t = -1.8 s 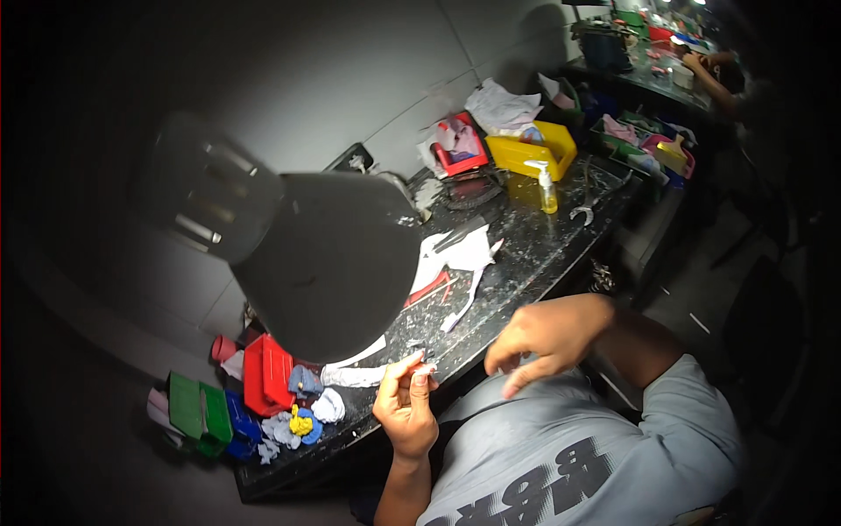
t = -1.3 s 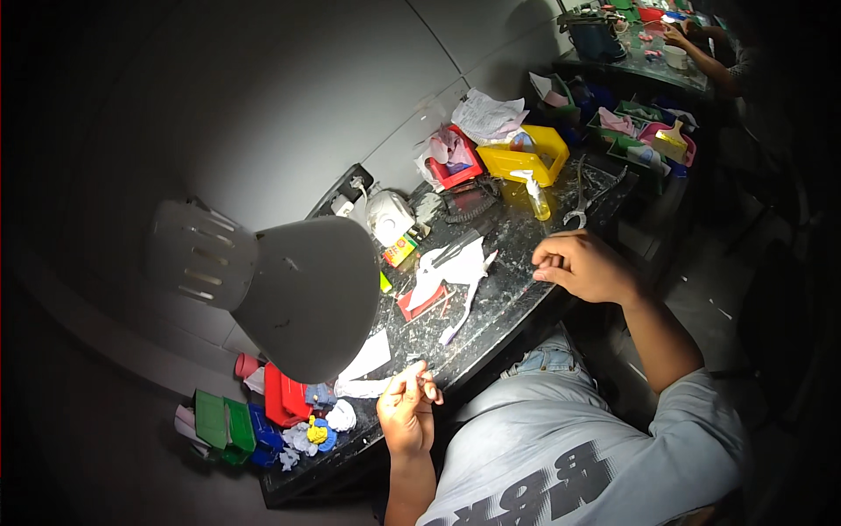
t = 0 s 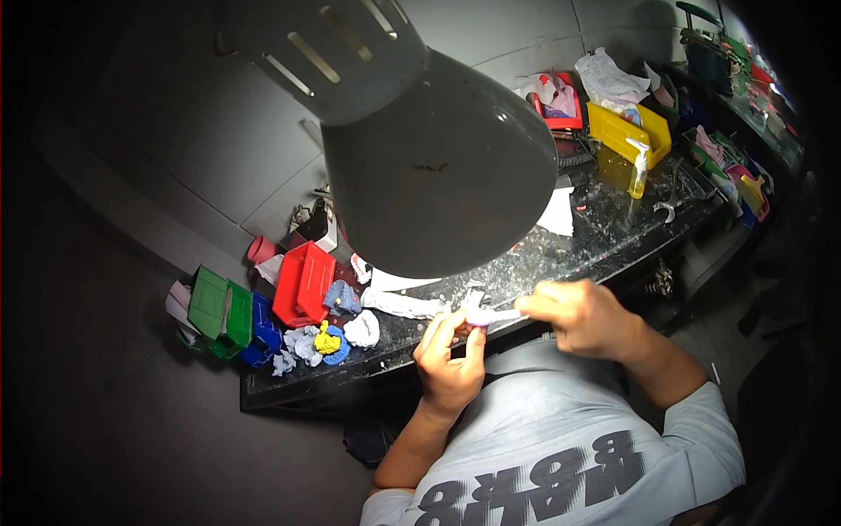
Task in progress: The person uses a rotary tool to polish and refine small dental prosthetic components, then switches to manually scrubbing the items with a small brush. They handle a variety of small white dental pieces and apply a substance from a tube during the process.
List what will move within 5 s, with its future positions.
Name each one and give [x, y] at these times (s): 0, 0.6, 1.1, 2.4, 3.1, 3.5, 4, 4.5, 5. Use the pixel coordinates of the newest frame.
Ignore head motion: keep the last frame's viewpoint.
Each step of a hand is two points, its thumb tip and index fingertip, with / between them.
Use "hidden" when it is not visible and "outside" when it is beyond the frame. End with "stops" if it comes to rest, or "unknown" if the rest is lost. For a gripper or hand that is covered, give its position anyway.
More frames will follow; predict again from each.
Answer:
purple and white toothbrush: [502, 316] [531, 281] [496, 313] [492, 307] hidden hidden hidden hidden hidden
small pink partial denture: [467, 326] [482, 325] [457, 318] [460, 320] [448, 320] [442, 321] [443, 321] [448, 313] [447, 313]
crumpled translucent plastic bag: [549, 92] [549, 92] [549, 92] [549, 92] [549, 92] [549, 92] [560, 80] [567, 71] [553, 71]
left hand: [479, 323]/[472, 313] [487, 328]/[482, 319] [456, 313]/[462, 304] [450, 316]/[474, 310] [447, 316]/[445, 286] [441, 313]/[434, 286] [438, 312]/[434, 286] [444, 303]/[441, 280] [436, 309]/[432, 287]
right hand: [557, 316]/[526, 304] [572, 292]/[549, 282] [531, 329]/[507, 320] [535, 319]/[510, 307] [520, 254]/[512, 242] [613, 202]/[613, 197] [552, 76]/[558, 74] [579, 85]/[577, 80] [547, 101]/[545, 93]

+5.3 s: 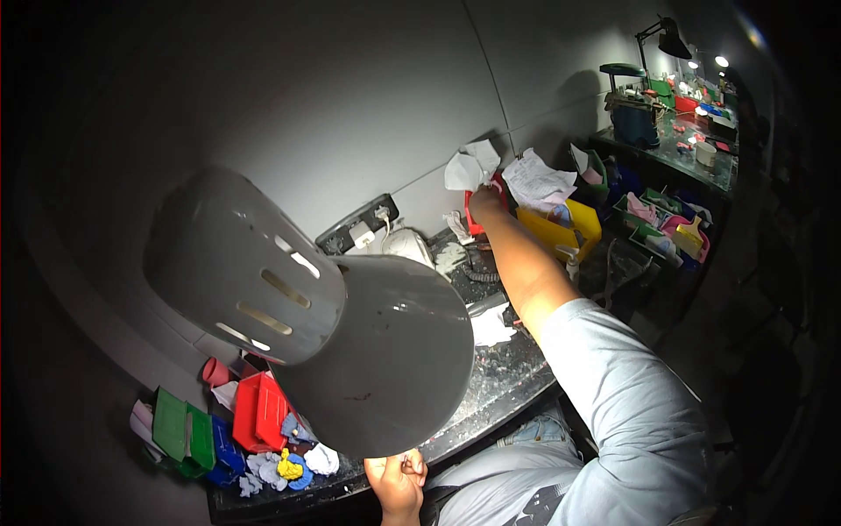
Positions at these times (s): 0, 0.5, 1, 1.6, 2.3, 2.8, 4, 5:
purple and white toothbrush: hidden hidden hidden hidden hidden hidden [442, 452] [451, 426]
small pink partial denture: [405, 433] [403, 432] [421, 427] [403, 435] [416, 425] [418, 430] [417, 452] [422, 454]
white plaster dental cast: hidden hidden [469, 369] [427, 416] [437, 426] [441, 436] [447, 468] hidden
crumpled translucent plastic bag: [470, 166] [470, 167] [454, 202] [454, 202] [454, 202] [454, 202] hidden hidden
left hand: [391, 439]/[383, 418] [397, 428]/[397, 406] [417, 426]/[421, 434] [405, 434]/[410, 438] [409, 420]/[426, 424] [413, 430]/[428, 434] [414, 447]/[432, 449] [403, 449]/[414, 440]
right hand: [479, 207]/[479, 201] [483, 195]/[481, 196] [482, 367]/[466, 359] [451, 412]/[436, 405] [428, 447]/[420, 420] [483, 331]/[475, 322] [467, 415]/[474, 408] [477, 407]/[488, 401]

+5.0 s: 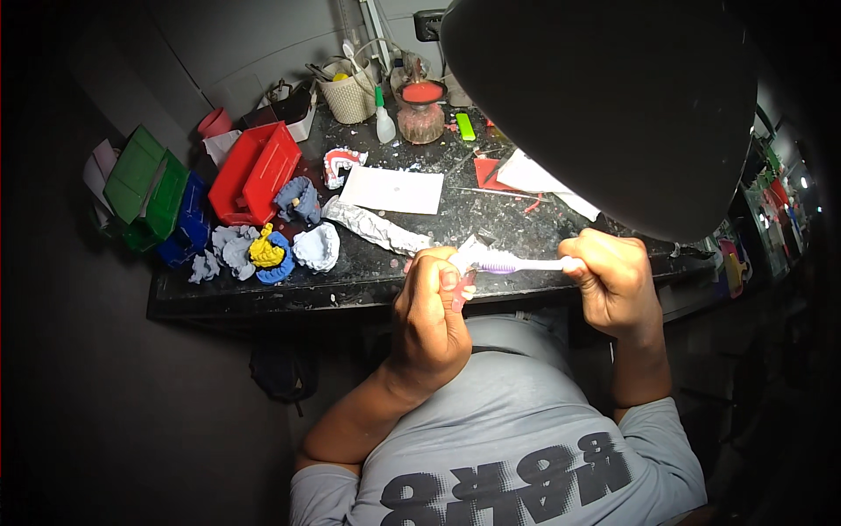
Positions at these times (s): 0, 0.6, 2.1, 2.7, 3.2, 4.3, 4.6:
purple and white toothbrush: [531, 264] [547, 199] [563, 233] [563, 233] [563, 233] [526, 270] [528, 267]
small pink partial denture: [461, 288] [461, 281] [478, 291] [497, 268] [488, 263] [470, 259] [472, 258]
white plaster dental cast: hidden hidden [488, 328] [474, 294] hidden hidden hidden
left hand: [442, 272]/[457, 267] [443, 272]/[453, 260] [476, 277]/[475, 309] [463, 268]/[489, 273] [473, 269]/[481, 265] [460, 265]/[459, 264] [464, 268]/[468, 266]
right hand: [561, 258]/[569, 258] [567, 206]/[572, 209] [499, 284]/[497, 290] [521, 267]/[520, 274] [505, 268]/[507, 275] [559, 267]/[548, 254] [558, 273]/[544, 262]

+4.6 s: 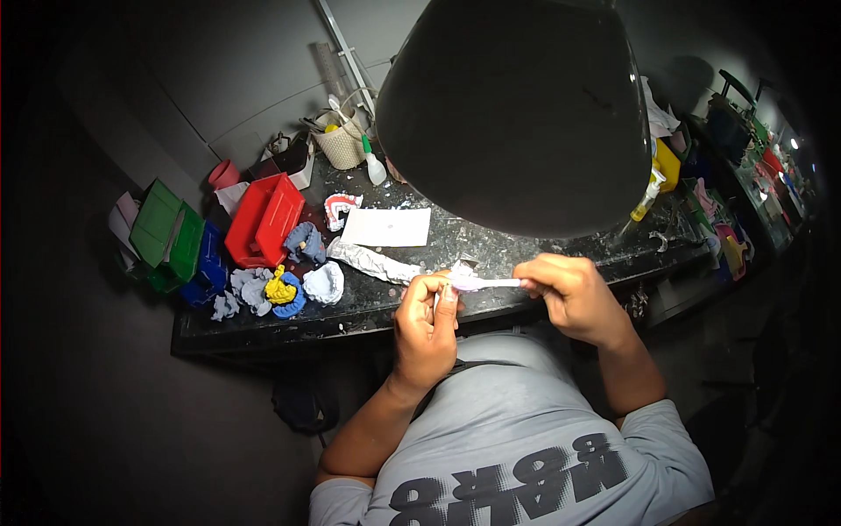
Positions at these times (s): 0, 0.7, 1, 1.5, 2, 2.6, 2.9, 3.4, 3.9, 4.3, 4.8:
purple and white toothbrush: [505, 283] [556, 241] [577, 223] [608, 194] stops
small pink partial denture: [457, 281] [467, 285] [470, 282] [495, 264] [477, 275] [476, 286] [476, 291] [475, 301] hidden hidden hidden
white plaster dental cast: hidden [448, 281] [450, 279] [468, 294] [461, 288] [461, 287] [467, 290] [464, 292] [467, 299] [468, 301] [479, 302]
left hand: [451, 291]/[455, 289] [449, 296]/[449, 290] [461, 293]/[457, 286] [477, 313]/[472, 279] [476, 318]/[450, 261] [465, 308]/[448, 266] [470, 302]/[447, 269] [479, 308]/[447, 282] [460, 331]/[437, 298] [455, 331]/[436, 309] [460, 323]/[450, 315]
right hand: [538, 286]/[522, 276] [500, 286]/[499, 267] [483, 283]/[471, 276] [513, 252]/[502, 244] [493, 281]/[482, 269] [474, 298]/[472, 280] [468, 309]/[474, 282] [477, 313]/[481, 289] [495, 324]/[487, 307] [497, 325]/[489, 313] [487, 322]/[465, 301]

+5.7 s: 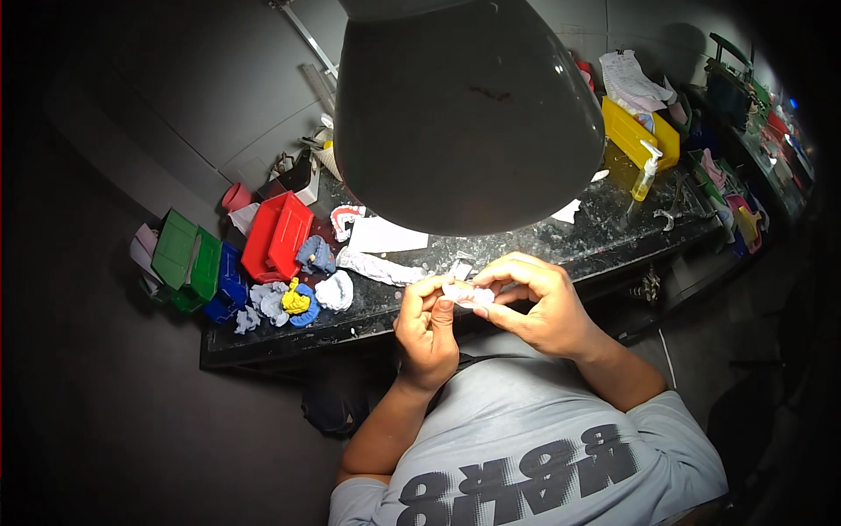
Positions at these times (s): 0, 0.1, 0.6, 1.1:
white plaster dental cast: [468, 296] [465, 297] [472, 296] [489, 335]
left hand: [449, 298]/[446, 280] [450, 296]/[445, 273] [502, 326]/[462, 263] [505, 364]/[499, 305]
right hand: [482, 308]/[481, 280] [478, 312]/[477, 288] [491, 309]/[482, 297] [517, 333]/[506, 310]

